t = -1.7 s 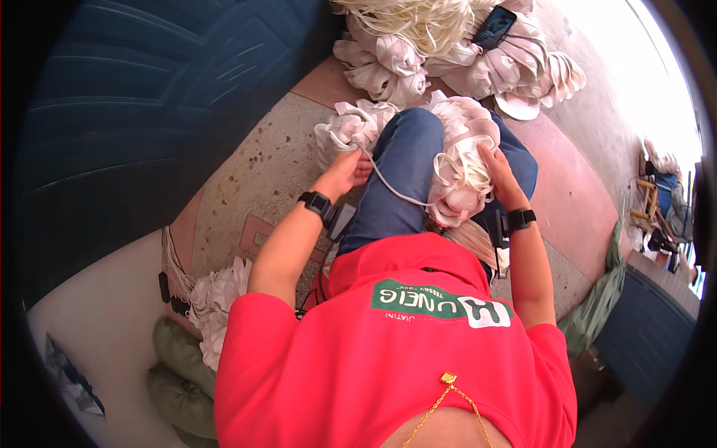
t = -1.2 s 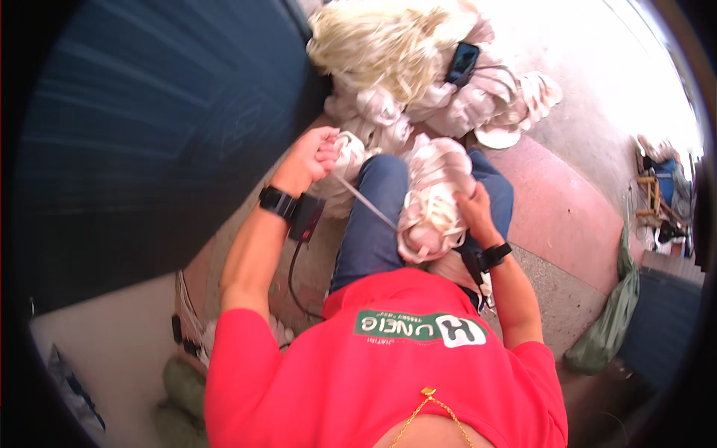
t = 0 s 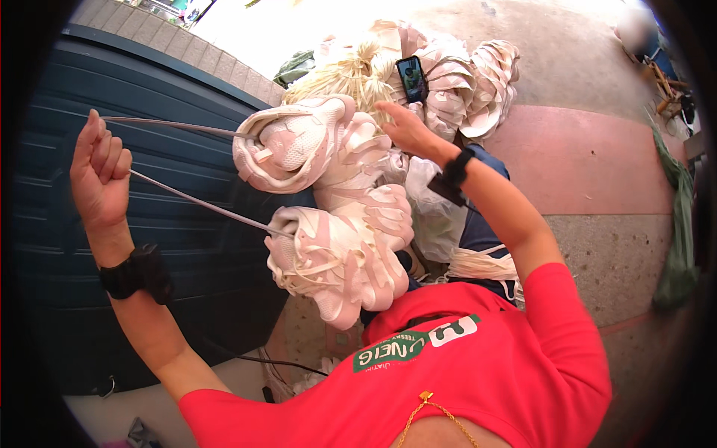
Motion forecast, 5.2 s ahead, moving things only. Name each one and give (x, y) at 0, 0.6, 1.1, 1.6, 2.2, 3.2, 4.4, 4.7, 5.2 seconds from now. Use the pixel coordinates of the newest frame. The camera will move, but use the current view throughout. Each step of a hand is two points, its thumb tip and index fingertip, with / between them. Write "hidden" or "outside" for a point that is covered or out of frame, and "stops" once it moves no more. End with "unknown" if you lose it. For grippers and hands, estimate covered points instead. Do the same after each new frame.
bundle of pale pink shoe uppers on a cord: (336, 207) (348, 202) (357, 201) (354, 196) (341, 185) (332, 187) (346, 183) (313, 167) (361, 210)
left hand: (94, 118)/(91, 147) (100, 111)/(96, 143) (77, 151)/(81, 191) (85, 154)/(89, 185) (128, 232)/(137, 243) (355, 221)/(350, 214) (333, 211)/(331, 211) (278, 196)/(274, 205) (350, 239)/(343, 249)
right hand: (384, 123)/(376, 109) (402, 159)/(414, 173) (420, 171)/(418, 170) (419, 132)/(401, 144) (400, 83)/(388, 85) (350, 164)/(352, 166) (351, 180)/(350, 180) (337, 145)/(335, 144) (420, 184)/(412, 178)

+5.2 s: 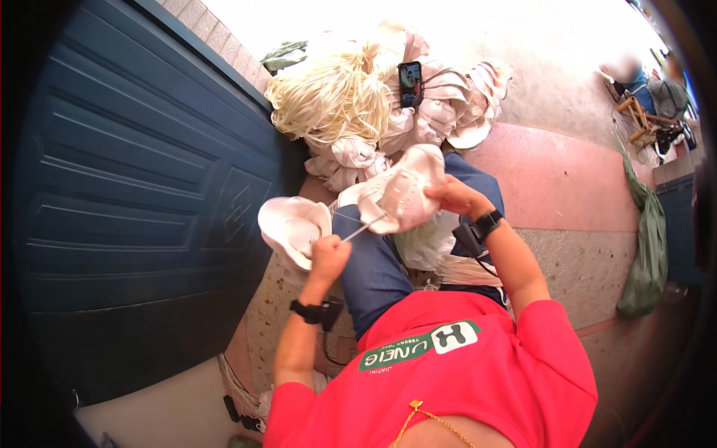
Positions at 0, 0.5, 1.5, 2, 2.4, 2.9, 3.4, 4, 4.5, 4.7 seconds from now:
bundle of pale pink shoe uppers on a cord: (358, 211) (387, 216) (383, 211) (382, 216) (378, 215) (380, 214) (372, 212) (367, 205) (375, 206) (374, 208)
left hand: (344, 242)/(335, 252) (398, 230)/(389, 221) (411, 221)/(404, 222) (414, 220)/(405, 223) (414, 230)/(408, 228) (311, 273)/(285, 267) (291, 199)/(288, 192) (291, 190)/(279, 179) (429, 233)/(431, 230) (430, 223)/(431, 225)
right hand: (424, 189)/(415, 182) (457, 210)/(446, 204) (451, 222)/(452, 208) (447, 218)/(452, 205) (427, 216)/(421, 203) (419, 213)/(426, 209) (429, 177)/(435, 177) (428, 160)/(430, 162) (431, 218)/(436, 193) (441, 215)/(439, 192)

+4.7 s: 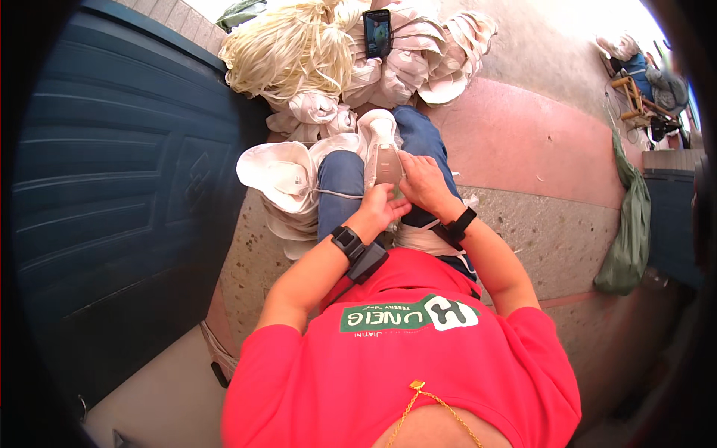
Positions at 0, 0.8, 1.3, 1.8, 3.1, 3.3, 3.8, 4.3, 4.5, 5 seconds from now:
cream flat shoelace: hidden hidden (427, 227) (420, 199) (397, 232) (409, 179) (390, 151) (391, 151) (389, 152) (381, 147)
left hand: (393, 185)/(395, 186) (392, 194)/(392, 195) (386, 207)/(387, 211) (422, 212)/(424, 202) (381, 236)/(386, 235) (365, 186)/(368, 180) (389, 154)/(377, 146) (386, 151)/(378, 149) (386, 151)/(377, 151) (381, 155)/(380, 145)
right hand: (405, 178)/(403, 153) (407, 187)/(403, 159) (435, 215)/(432, 207) (437, 194)/(438, 192) (451, 187)/(448, 189) (459, 164)/(454, 165) (401, 153)/(401, 153) (401, 152)/(402, 152) (398, 152)/(399, 152) (392, 148)/(390, 140)

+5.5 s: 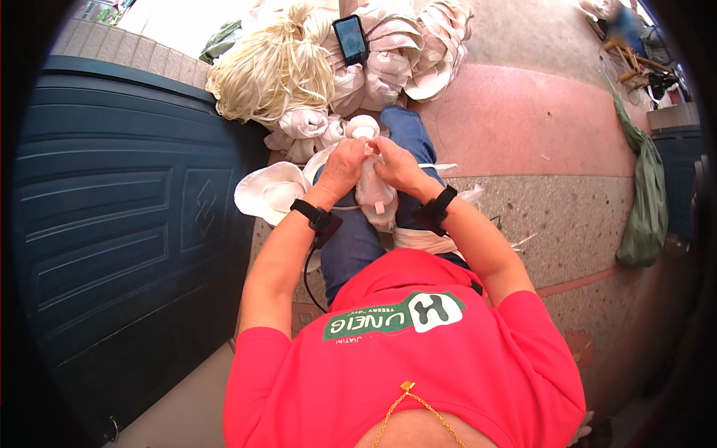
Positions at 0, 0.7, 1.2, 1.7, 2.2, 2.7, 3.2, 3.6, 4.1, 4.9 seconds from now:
cream flat shoelace: (372, 149) (355, 159) (365, 157) (371, 155) (381, 153) (377, 151) (378, 148) (379, 151) (378, 150) (389, 158)
left hand: (364, 156)/(366, 141) (128, 239)/(131, 234) (111, 239)/(117, 244) (246, 179)/(245, 174) (379, 166)/(380, 168) (371, 162)/(373, 161) (367, 163)/(367, 162) (374, 166)/(371, 162) (374, 168)/(371, 170) (375, 131)/(355, 131)
right hand: (380, 159)/(374, 146) (458, 152)/(454, 147) (641, 166)/(638, 158) (500, 137)/(495, 133) (397, 164)/(395, 164) (391, 155)/(389, 154) (382, 156)/(386, 153) (384, 163)/(387, 159) (383, 162)/(382, 158) (426, 190)/(419, 200)

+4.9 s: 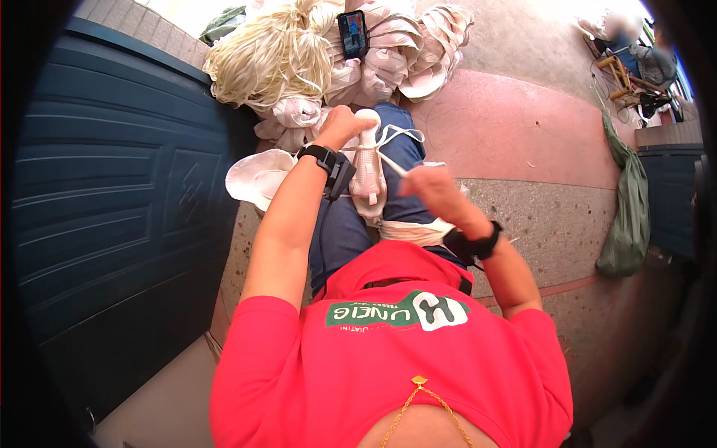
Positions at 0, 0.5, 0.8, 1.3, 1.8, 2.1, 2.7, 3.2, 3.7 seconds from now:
bundle of pale pink shoe uppers on a cord: (316, 166) (313, 166) (314, 165) (309, 166) (309, 166) (309, 166) (309, 166) (309, 166) (302, 169)
cream flat shoelace: (383, 149) (409, 155) (412, 156) (371, 151) (360, 149) (358, 144) (359, 147) (357, 150) (361, 145)
left hand: (370, 122)/(350, 121) (358, 125)/(338, 123) (352, 120)/(339, 121) (343, 149)/(343, 144) (341, 148)/(340, 160) (322, 145)/(318, 154) (331, 157)/(334, 160) (289, 188)/(290, 189) (327, 139)/(327, 140)
right hand: (421, 178)/(413, 189) (693, 269)/(679, 287) (678, 239)/(669, 256) (413, 154)/(406, 156) (374, 158)/(382, 151) (380, 154)/(386, 148) (376, 158)/(384, 156) (380, 161)/(386, 156) (369, 171)/(375, 171)

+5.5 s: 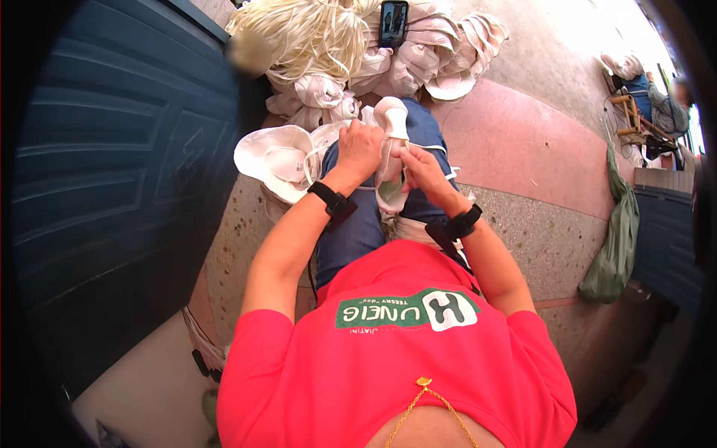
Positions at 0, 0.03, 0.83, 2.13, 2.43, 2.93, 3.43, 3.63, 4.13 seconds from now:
cream flat shoelace: (390, 140) (390, 141) (391, 141) (384, 141) (385, 141) (423, 189) (407, 173) (401, 169) (396, 166)
left hand: (378, 139)/(374, 140) (378, 140)/(375, 140) (388, 145)/(380, 142) (377, 148)/(379, 140) (380, 151)/(381, 142) (406, 170)/(415, 154) (399, 187)/(399, 189) (396, 182)/(397, 187) (396, 175)/(399, 182)
right hand: (403, 150)/(393, 157) (402, 151)/(392, 157) (404, 150)/(392, 155) (381, 143)/(393, 150) (387, 147)/(394, 150) (447, 217)/(451, 222) (429, 164)/(422, 173) (411, 171)/(400, 177) (401, 168)/(388, 166)

